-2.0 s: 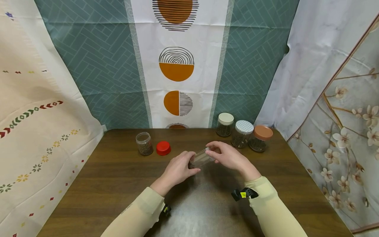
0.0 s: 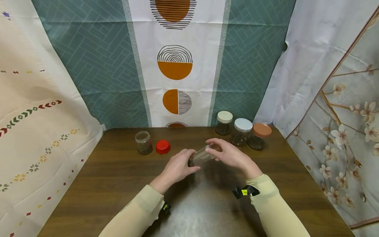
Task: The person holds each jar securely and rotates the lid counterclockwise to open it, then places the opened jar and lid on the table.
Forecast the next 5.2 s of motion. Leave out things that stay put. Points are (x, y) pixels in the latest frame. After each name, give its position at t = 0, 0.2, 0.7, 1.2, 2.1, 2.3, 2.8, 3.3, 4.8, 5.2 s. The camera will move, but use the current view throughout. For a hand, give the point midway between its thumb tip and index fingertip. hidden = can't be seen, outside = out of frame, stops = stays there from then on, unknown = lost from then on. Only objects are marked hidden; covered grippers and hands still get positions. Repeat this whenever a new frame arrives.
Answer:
small clear jar: (200, 156) (199, 157) (200, 156) (200, 156) (199, 157) (199, 157) (200, 157) (200, 158) (166, 152) (160, 152)
small translucent lid: (209, 149) (209, 150) (209, 150) (211, 151) (209, 151) (208, 151) (210, 152) (211, 152) (193, 154) (185, 156)
left hand: (197, 161) (196, 162) (196, 162) (196, 163) (196, 163) (196, 163) (196, 163) (196, 163) (165, 157) (159, 157)
right hand: (204, 147) (204, 149) (204, 150) (205, 152) (204, 150) (205, 150) (206, 152) (207, 152) (188, 157) (181, 159)

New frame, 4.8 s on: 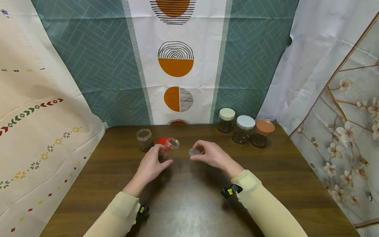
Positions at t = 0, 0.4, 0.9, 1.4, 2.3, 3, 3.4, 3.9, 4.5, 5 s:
small clear jar: (168, 149) (161, 150) (150, 150) (143, 151) stops
small translucent lid: (194, 152) (186, 154) (176, 155) (168, 156) (159, 159) (158, 159) (158, 160) (159, 160) stops
left hand: (167, 155) (160, 155) (150, 155) (144, 157) (141, 155) (142, 155) (142, 155) (139, 154) (137, 148) (144, 146)
right hand: (190, 155) (182, 156) (173, 157) (165, 160) (158, 163) (158, 164) (157, 164) (157, 163) (161, 157) (174, 153)

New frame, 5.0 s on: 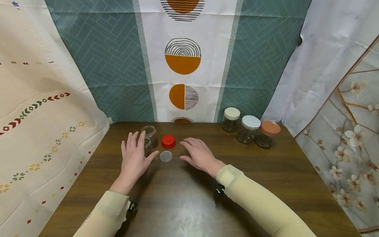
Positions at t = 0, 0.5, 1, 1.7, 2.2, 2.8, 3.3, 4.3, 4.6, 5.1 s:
left hand: (149, 142) (162, 143) (178, 144) unknown
right hand: (178, 151) (190, 149) (201, 145) (213, 141) (218, 134) (221, 125) (222, 117) (225, 111) stops

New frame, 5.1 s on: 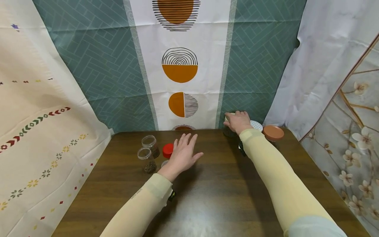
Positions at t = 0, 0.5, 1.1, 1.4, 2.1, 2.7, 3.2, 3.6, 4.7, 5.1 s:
glass jar with cream lid: (230, 125) (228, 126) (223, 131) (218, 134) (210, 150) (205, 159) (205, 162) stops
right hand: (224, 118) (221, 120) (215, 124) (211, 127) (205, 141) (205, 146) (206, 149) (204, 151) (200, 149) (200, 148)

